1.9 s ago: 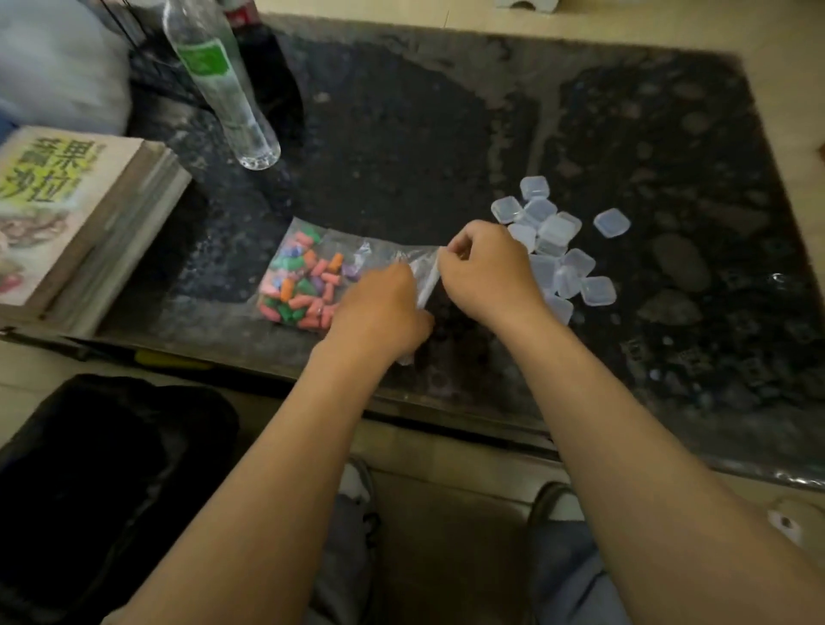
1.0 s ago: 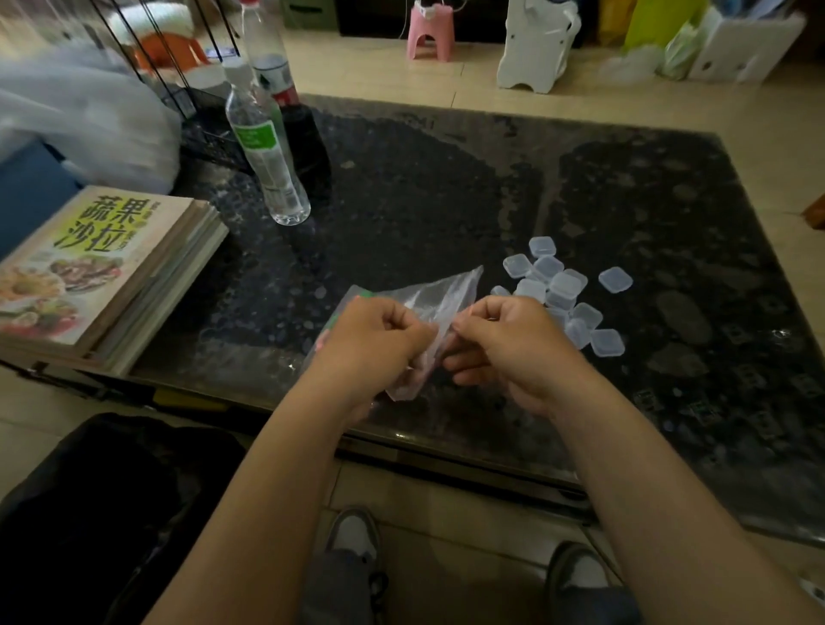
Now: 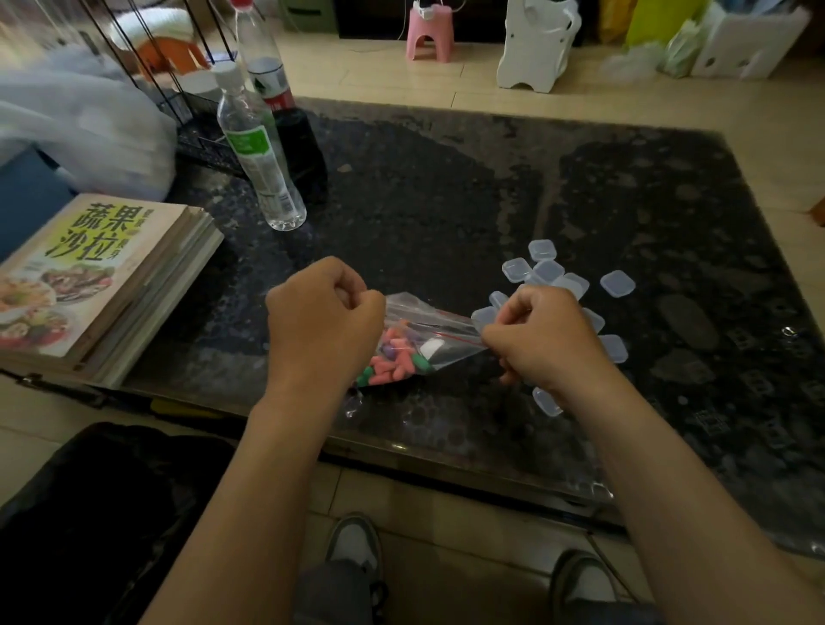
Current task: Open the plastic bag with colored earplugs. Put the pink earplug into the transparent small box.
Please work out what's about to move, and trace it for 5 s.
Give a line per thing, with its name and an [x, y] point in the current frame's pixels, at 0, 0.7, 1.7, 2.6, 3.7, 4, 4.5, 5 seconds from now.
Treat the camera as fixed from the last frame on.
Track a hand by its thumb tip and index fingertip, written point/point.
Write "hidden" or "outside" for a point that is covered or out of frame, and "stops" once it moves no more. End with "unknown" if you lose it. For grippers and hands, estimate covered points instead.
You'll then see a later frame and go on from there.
clear zip bag of colored earplugs: [402, 343] [423, 354] [402, 351] [404, 342] [374, 340] stops
small transparent hinged box: [548, 401] [548, 401] [548, 401] [548, 401] [548, 401] [564, 391] [551, 325] [544, 306]
pink foam earplug: hidden hidden hidden [431, 333] [593, 317] [616, 312] [614, 304] [603, 314]
pink foam earplug: hidden hidden hidden [432, 346] hidden hidden [625, 290] hidden
left hand: [360, 297]/[370, 302] [372, 334]/[378, 327] [380, 353]/[384, 344] [356, 334]/[355, 326] [579, 317]/[601, 309] [578, 389]/[558, 372] [562, 339]/[550, 304] [551, 329]/[555, 283]
right hand: [485, 332]/[492, 328] [479, 363]/[477, 367] [402, 360]/[411, 359] [428, 342]/[432, 340] [581, 324]/[579, 316] [605, 318]/[606, 315] [611, 310]/[600, 292] [543, 308]/[536, 333]

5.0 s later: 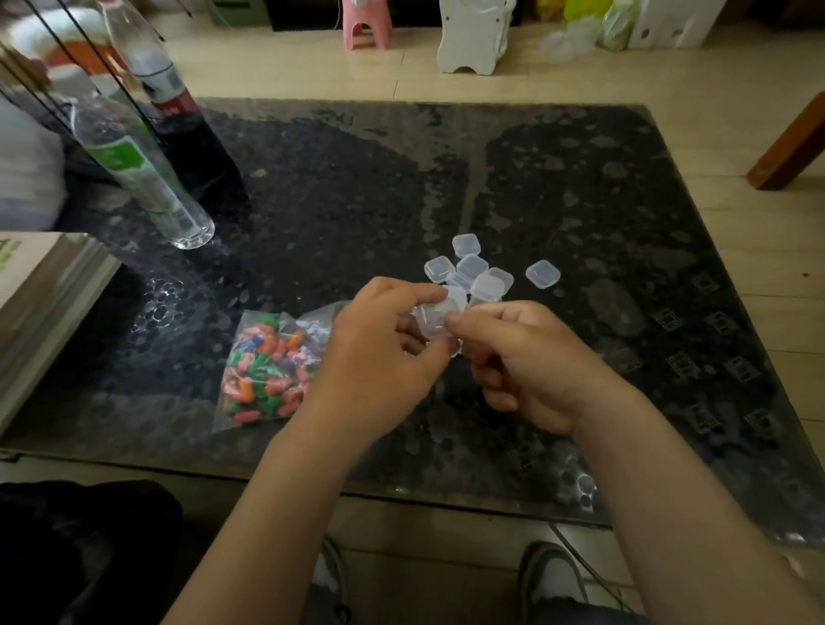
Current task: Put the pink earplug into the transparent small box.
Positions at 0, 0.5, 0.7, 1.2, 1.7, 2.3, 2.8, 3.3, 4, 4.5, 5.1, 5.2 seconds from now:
small transparent hinged box: [437, 317] [450, 309] [446, 309] [445, 329] [439, 330] [422, 339] [437, 364] [429, 356] [422, 349] [417, 356] [420, 330] [424, 325]
pink foam earplug: [504, 319] [490, 333] [488, 331] [482, 325] [475, 323] [456, 334] [441, 342] [428, 355] [429, 352] [419, 355] [423, 329] [430, 326]
pink foam earplug: hidden hidden hidden hidden hidden hidden [465, 338] [469, 322] [453, 331] [422, 336] [429, 322] [432, 318]
left hand: [454, 339]/[452, 289] [449, 328]/[448, 294] [448, 325]/[448, 290] [445, 350]/[440, 320] [440, 349]/[439, 320] [391, 288]/[406, 297] [420, 304]/[439, 320] [410, 296]/[427, 312] [400, 289]/[423, 303] [405, 292]/[426, 310] [425, 313]/[421, 298] [443, 329]/[430, 296]
right hand: [442, 318]/[440, 345] [456, 290]/[463, 331] [447, 309]/[434, 338] [433, 328]/[421, 309] [440, 338]/[414, 315] [484, 320]/[459, 306] [431, 345]/[405, 331] [459, 331]/[423, 314] [440, 331]/[430, 306] [421, 337]/[403, 303] [456, 302]/[436, 298] [447, 298]/[424, 320]

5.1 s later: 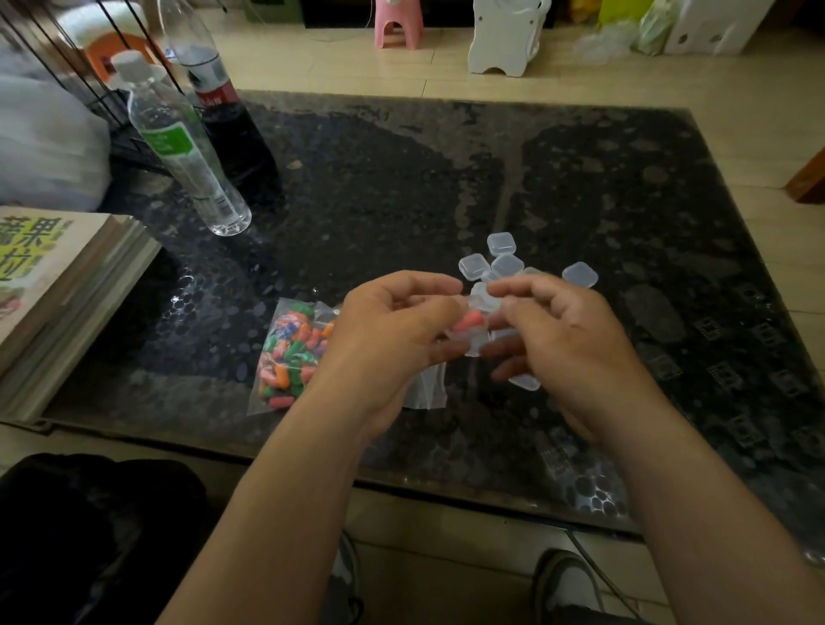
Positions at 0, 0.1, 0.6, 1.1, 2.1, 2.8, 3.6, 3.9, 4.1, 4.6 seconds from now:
clear zip bag of colored earplugs: [309, 352] [309, 352] [309, 352] [309, 352] [324, 361] [324, 358] [331, 362] [335, 360] [335, 356] [310, 351]
small transparent hinged box: [469, 322] [474, 318] [477, 325] [472, 379] hidden hidden hidden hidden hidden [468, 387]
pink foam earplug: [467, 323] [474, 320] [479, 330] [472, 384] hidden hidden hidden hidden hidden hidden
pink foam earplug: [473, 316] [477, 313] [479, 320] [469, 373] hidden hidden hidden hidden hidden hidden
pink foam earplug: hidden hidden hidden hidden hidden hidden hidden [328, 384] [329, 373] [435, 345]
left hand: [470, 307]/[466, 292] [489, 324]/[476, 290] [493, 343]/[480, 292] [367, 294]/[381, 279] [286, 366]/[288, 341] [285, 360]/[284, 338] [289, 363]/[287, 343] [291, 363]/[289, 342] [283, 365]/[279, 343] [362, 317]/[365, 309]
right hand: [500, 298]/[480, 293] [493, 293]/[467, 314] [473, 328]/[472, 323] [465, 375]/[475, 367] [342, 378]/[336, 380] [319, 360]/[335, 329] [305, 395]/[315, 385] [308, 389]/[321, 379] [311, 381]/[322, 373] [420, 349]/[432, 339]

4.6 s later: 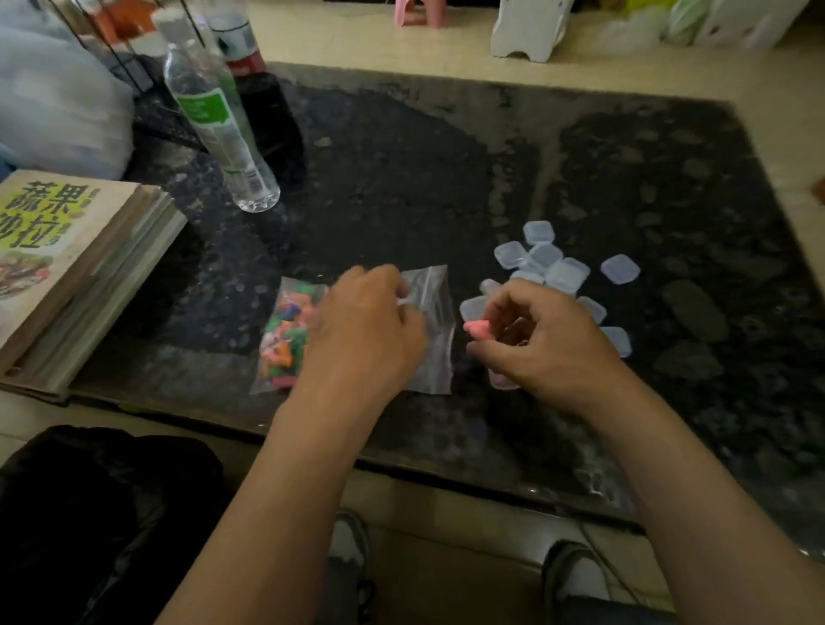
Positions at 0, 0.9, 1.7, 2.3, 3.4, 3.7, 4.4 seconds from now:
small transparent hinged box: [568, 364] [568, 364] [568, 364] [576, 368] [565, 314] [569, 307] [564, 312]
pink foam earplug: [481, 332] [641, 325] [600, 317] [622, 326] [601, 332] [600, 325] [599, 307]
pink foam earplug: [474, 326] [636, 310] [595, 307] [625, 313] [600, 321] [600, 312] [599, 292]
left hand: [406, 301]/[408, 293] [620, 319]/[618, 310] [590, 311]/[578, 297] [592, 372]/[578, 345] [565, 314]/[582, 289] [571, 309]/[588, 260] [532, 256]/[553, 255]
right hand: [464, 336]/[479, 326] [624, 329]/[645, 308] [587, 322]/[582, 296] [618, 315]/[634, 312] [581, 296]/[566, 312] [581, 300]/[568, 295] [570, 324]/[570, 276]

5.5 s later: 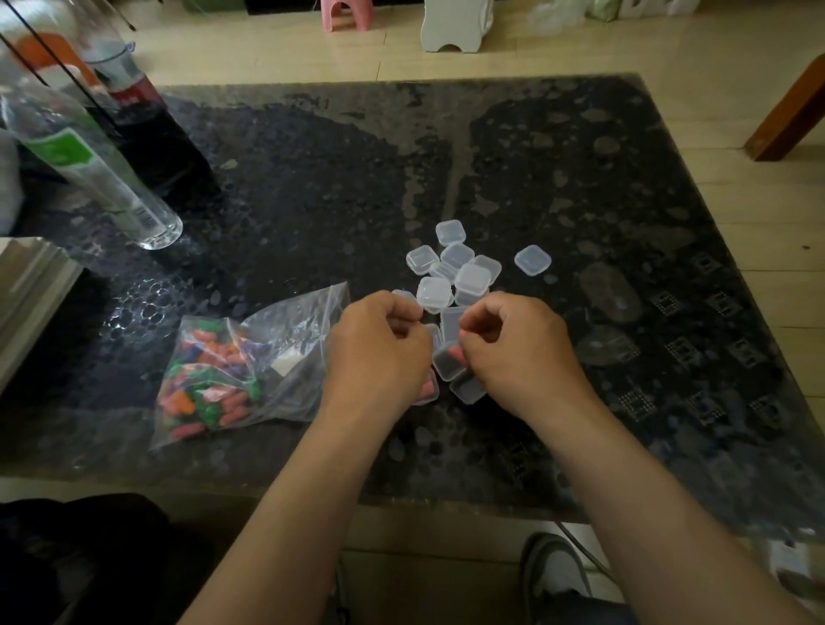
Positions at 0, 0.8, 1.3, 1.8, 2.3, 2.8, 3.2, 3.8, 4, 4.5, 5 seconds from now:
small transparent hinged box: [449, 361] [452, 377] [429, 357] [430, 335] [437, 326] [432, 324] [439, 325] [458, 316] [459, 316] [459, 317] [463, 364]
pink foam earplug: [458, 353] [463, 359] [427, 351] [430, 339] [440, 340] [437, 335] [438, 338] [452, 327] [459, 327] [458, 322] [460, 368]
pink foam earplug: hidden hidden hidden hidden [458, 301] [440, 318] [445, 326] [463, 321] [467, 320] [466, 311] [467, 361]
left hand: [410, 326]/[422, 313] [431, 330]/[437, 333] [430, 324]/[438, 314] [427, 321]/[431, 281] [442, 323]/[441, 269] [437, 318]/[435, 261] [440, 328]/[438, 265] [440, 328]/[457, 289] [453, 315]/[458, 288] [456, 319]/[451, 283] [384, 306]/[405, 283]
right hand: [462, 335]/[460, 330] [461, 334]/[450, 329] [439, 330]/[427, 322] [438, 327]/[432, 315] [460, 300]/[446, 281] [437, 317]/[434, 317] [450, 309]/[456, 296] [466, 293]/[461, 301] [465, 283]/[455, 300] [456, 309]/[464, 294] [440, 362]/[462, 347]

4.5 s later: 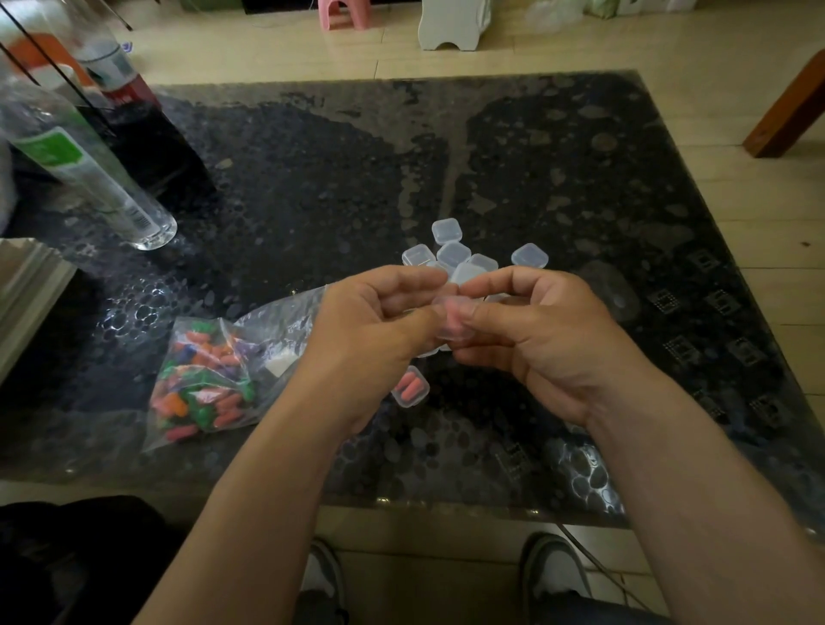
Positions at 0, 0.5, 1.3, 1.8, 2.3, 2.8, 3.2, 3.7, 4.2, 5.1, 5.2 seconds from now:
clear zip bag of colored earplugs: [236, 371] [236, 371] [227, 372] [204, 389] [206, 392] [215, 394] [216, 392] [219, 390] [231, 372] [245, 370] [245, 370]
small transparent hinged box: [454, 317] [458, 365] [420, 373] [394, 379] [394, 379] [394, 379] [394, 379] [394, 379] [394, 379] hidden hidden
pink foam earplug: [452, 322] [456, 368] [427, 376] [409, 381] [409, 381] [409, 381] [409, 381] [409, 381] hidden hidden hidden
pink foam earplug: [460, 311] [462, 361] [433, 369] [415, 374] [415, 374] [415, 374] [415, 374] [415, 374] hidden hidden hidden
pair of pink foam earplugs: hidden hidden hidden hidden hidden hidden hidden [223, 399] [245, 354] [455, 337] [479, 327]
left hand: [451, 319]/[446, 282] [378, 306]/[399, 283] [158, 325]/[173, 311] [163, 378]/[158, 366] [174, 383]/[171, 371] [179, 385]/[177, 370] [184, 384]/[175, 368] [190, 384]/[181, 372] [168, 382]/[160, 372] [441, 342]/[462, 324] [463, 333]/[483, 312]
right hand: [451, 308]/[459, 293] [436, 362]/[458, 346] [313, 349]/[299, 352] [242, 393]/[239, 390] [211, 408]/[217, 390] [194, 419]/[216, 373] [180, 421]/[206, 359] [196, 387]/[204, 364] [244, 381]/[242, 359] [445, 340]/[437, 351] [473, 328]/[456, 335]

